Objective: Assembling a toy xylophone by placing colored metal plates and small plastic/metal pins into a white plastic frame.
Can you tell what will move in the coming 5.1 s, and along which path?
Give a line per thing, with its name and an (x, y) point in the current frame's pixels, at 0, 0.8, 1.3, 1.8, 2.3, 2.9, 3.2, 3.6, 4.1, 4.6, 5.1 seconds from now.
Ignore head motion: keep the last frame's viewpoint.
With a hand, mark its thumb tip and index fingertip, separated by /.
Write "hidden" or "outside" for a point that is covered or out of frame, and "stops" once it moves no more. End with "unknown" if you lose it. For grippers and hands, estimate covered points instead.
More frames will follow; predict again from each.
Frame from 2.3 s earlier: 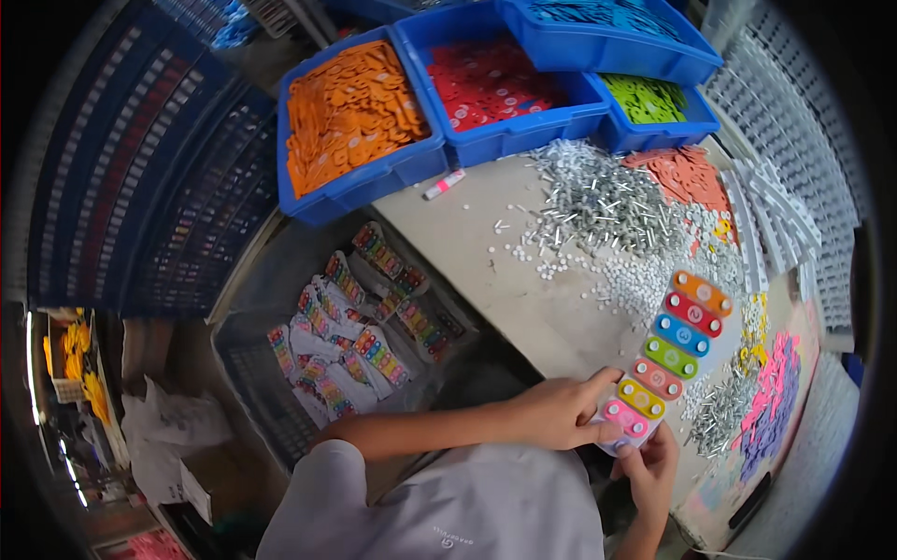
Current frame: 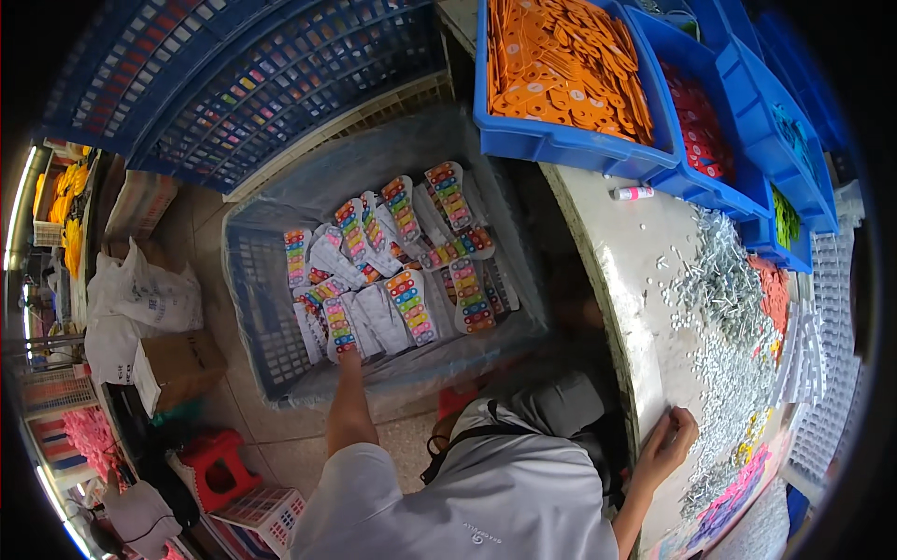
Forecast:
white plastic xylophone frame: hidden (832, 378) (819, 357) (838, 382) (678, 500) (687, 441) (690, 432) (699, 426) (707, 436) stops
small metal pin: hidden hidden hidden hidden hidden hidden hidden hidden hidden (704, 481) (740, 399)
left hand: (361, 335)/(363, 334) (650, 397)/(671, 395) (656, 377)/(668, 367) (661, 432)/(687, 424) (711, 412)/(739, 408) (690, 421)/(692, 387) (681, 423)/(702, 376) (676, 422)/(708, 380) (685, 429)/(716, 401) (700, 319)/(701, 315) (690, 320)/(692, 316)
right hand: (674, 422)/(681, 414) (666, 434)/(682, 427) (821, 369)/(833, 362) (819, 400)/(831, 395) (693, 474)/(691, 466) (670, 434)/(693, 440) (671, 471)/(686, 473) (669, 500)/(672, 505) (663, 517)/(665, 516) (696, 486)/(706, 482) (732, 407)/(739, 405)

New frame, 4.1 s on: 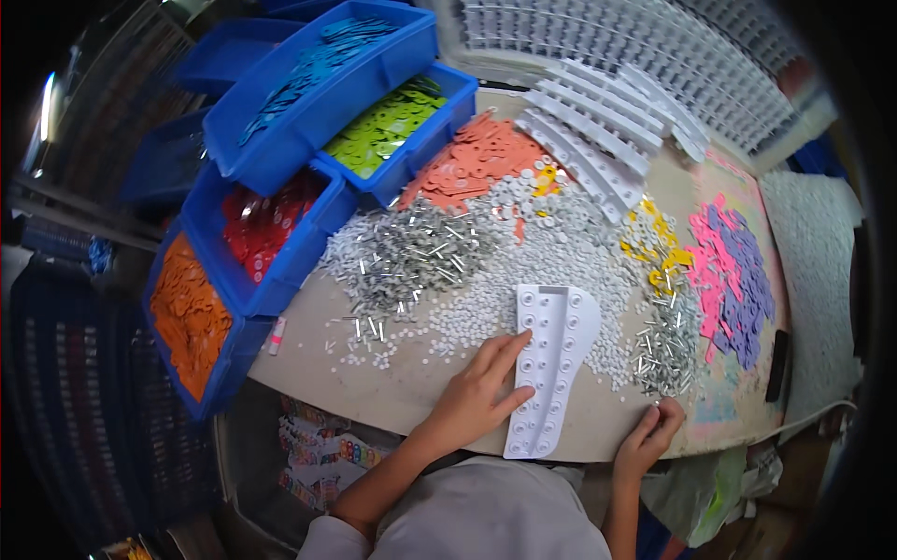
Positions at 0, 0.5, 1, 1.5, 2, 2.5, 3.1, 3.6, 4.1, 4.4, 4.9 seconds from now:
small metal pin: hidden (622, 377) (545, 292) (545, 290) (550, 302) stops
small metal pin: hidden hidden hidden hidden hidden hidden hidden (494, 332) (549, 338) (555, 342) (548, 344)
left hand: (522, 385)/(520, 331) (412, 316)/(407, 314) (413, 323)/(407, 321) (416, 316)/(413, 311) (526, 320)/(525, 312) (547, 325)/(543, 321) (405, 324)/(402, 320) (476, 331)/(476, 325) (539, 341)/(541, 334) (542, 349)/(545, 343) (549, 385)/(556, 366)
right hand: (655, 410)/(658, 404) (626, 384)/(627, 373) (555, 300)/(557, 291) (551, 303)/(550, 296) (567, 320)/(568, 285) (673, 334)/(686, 312) (680, 336)/(684, 328) (685, 336)/(688, 332) (688, 341)/(688, 338) (689, 339)/(688, 336) (585, 378)/(583, 370)

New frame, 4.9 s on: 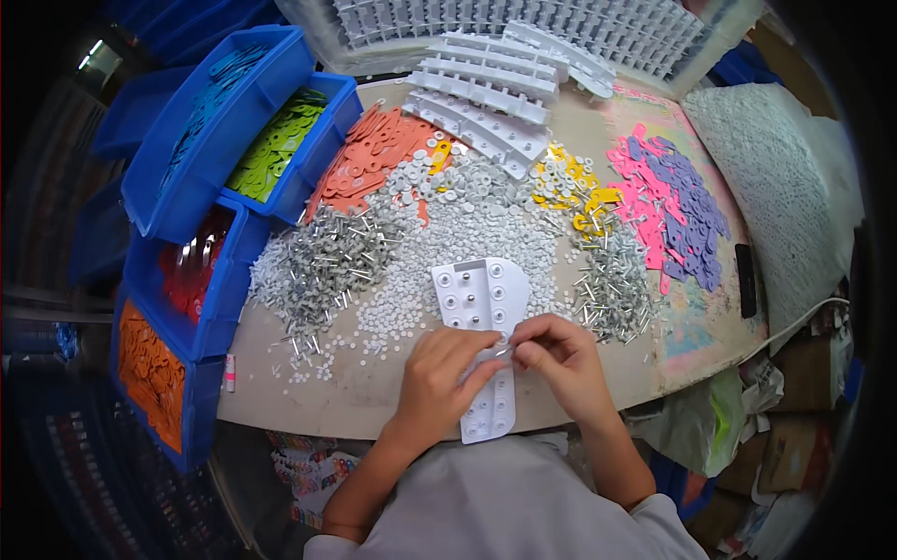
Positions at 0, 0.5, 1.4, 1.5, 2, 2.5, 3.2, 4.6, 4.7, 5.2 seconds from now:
left hand: (489, 358)/(489, 338) (430, 364)/(432, 354) (458, 367)/(448, 360) (461, 365)/(449, 359) (475, 360)/(463, 357) (456, 366)/(429, 323) (317, 341)/(310, 342) (490, 394)/(486, 387) (492, 396)/(487, 389) (490, 407)/(490, 400)
right hand: (523, 343)/(519, 335) (503, 352)/(497, 336) (480, 357)/(448, 306) (483, 359)/(455, 309) (616, 303)/(629, 272) (612, 304)/(616, 290) (627, 297)/(629, 290) (609, 308)/(620, 277) (609, 307)/(618, 280) (616, 299)/(618, 285)

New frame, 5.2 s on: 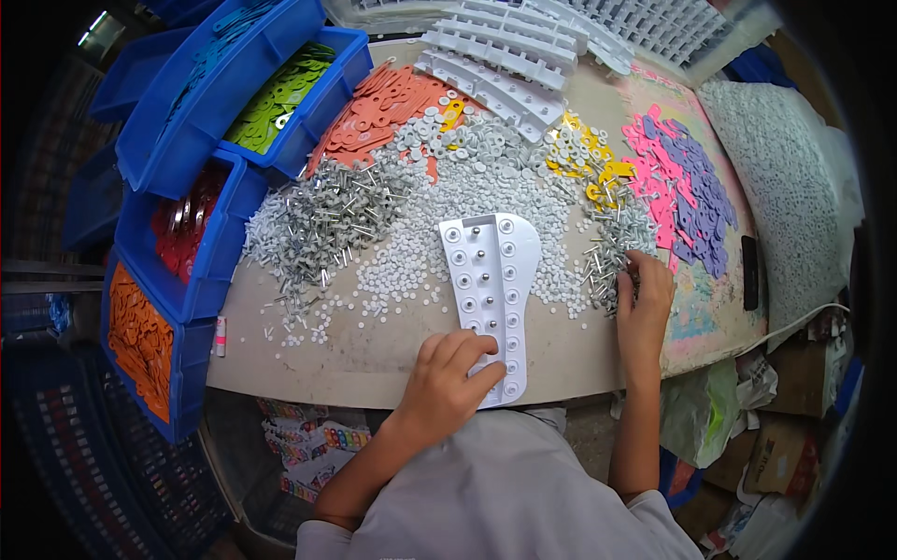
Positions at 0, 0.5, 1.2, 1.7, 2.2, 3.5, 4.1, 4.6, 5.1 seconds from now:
left hand: (494, 377)/(495, 370) (486, 374)/(490, 364) (475, 347)/(449, 298) (477, 346)/(456, 295) (482, 342)/(455, 292) (451, 326)/(430, 279) (414, 157)/(414, 153) (412, 158)/(415, 153) (446, 238)/(448, 228)
right hand: (626, 276)/(630, 261) (632, 287)/(636, 277) (563, 332)/(561, 315) (511, 387)/(513, 377) (503, 388)/(505, 384) (506, 177)/(507, 169) (525, 178)/(524, 173) (530, 181)/(526, 174) (506, 243)/(504, 237)

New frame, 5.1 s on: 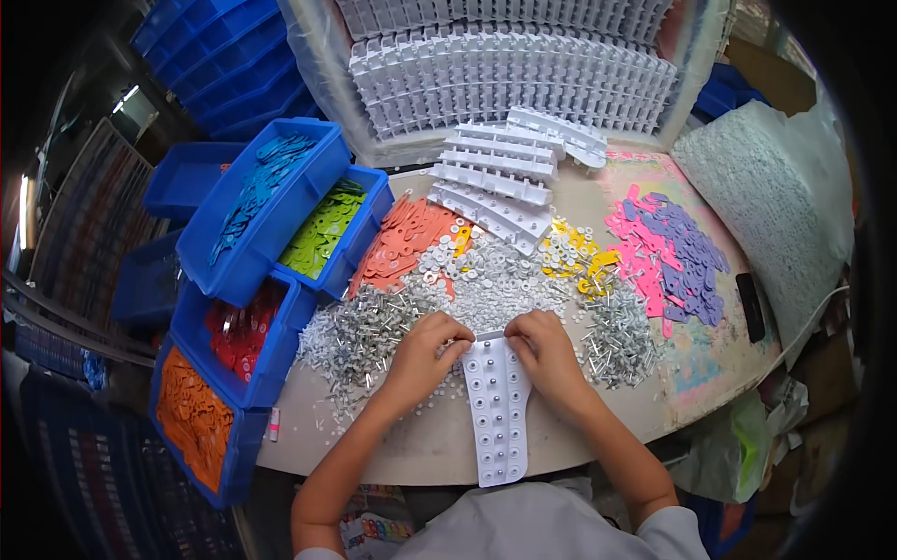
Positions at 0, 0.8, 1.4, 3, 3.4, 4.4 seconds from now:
left hand: (464, 344)/(466, 336) (470, 349)/(468, 343) (473, 353)/(472, 345) (421, 315)/(426, 310) (441, 379)/(446, 374) (471, 365)/(467, 360)
right hand: (514, 342)/(512, 337) (519, 343)/(519, 338) (520, 342)/(520, 338) (542, 309)/(540, 301) (529, 287)/(527, 281) (513, 359)/(514, 349)

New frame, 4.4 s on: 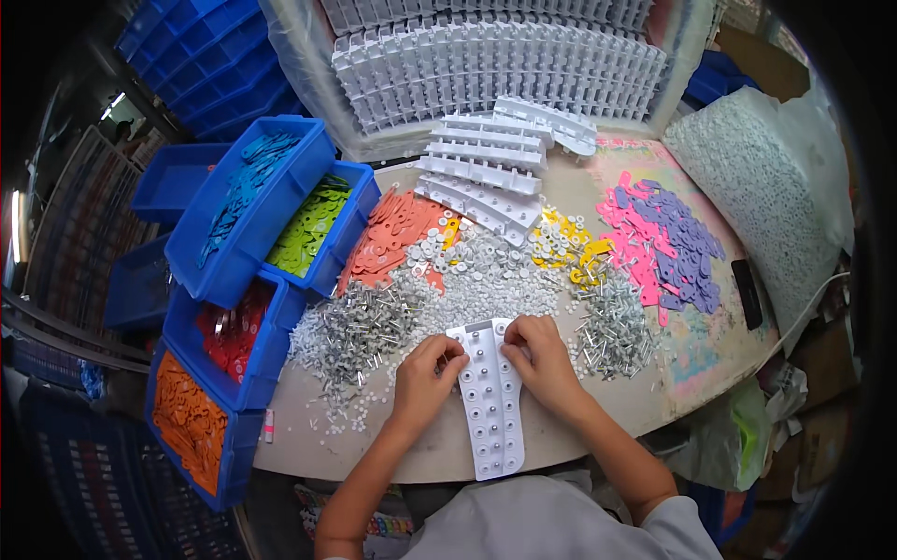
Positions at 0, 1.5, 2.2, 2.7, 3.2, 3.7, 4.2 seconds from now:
left hand: (464, 359)/(460, 353) (416, 257)/(409, 253) (417, 405)/(417, 401) (460, 404)/(464, 393) (466, 378)/(467, 371) stops
right hand: (507, 351)/(507, 341) (512, 342)/(513, 332) (504, 274)/(504, 268) (509, 279)/(507, 271) (508, 280)/(504, 273) (514, 362)/(513, 353) (514, 368)/(512, 358)

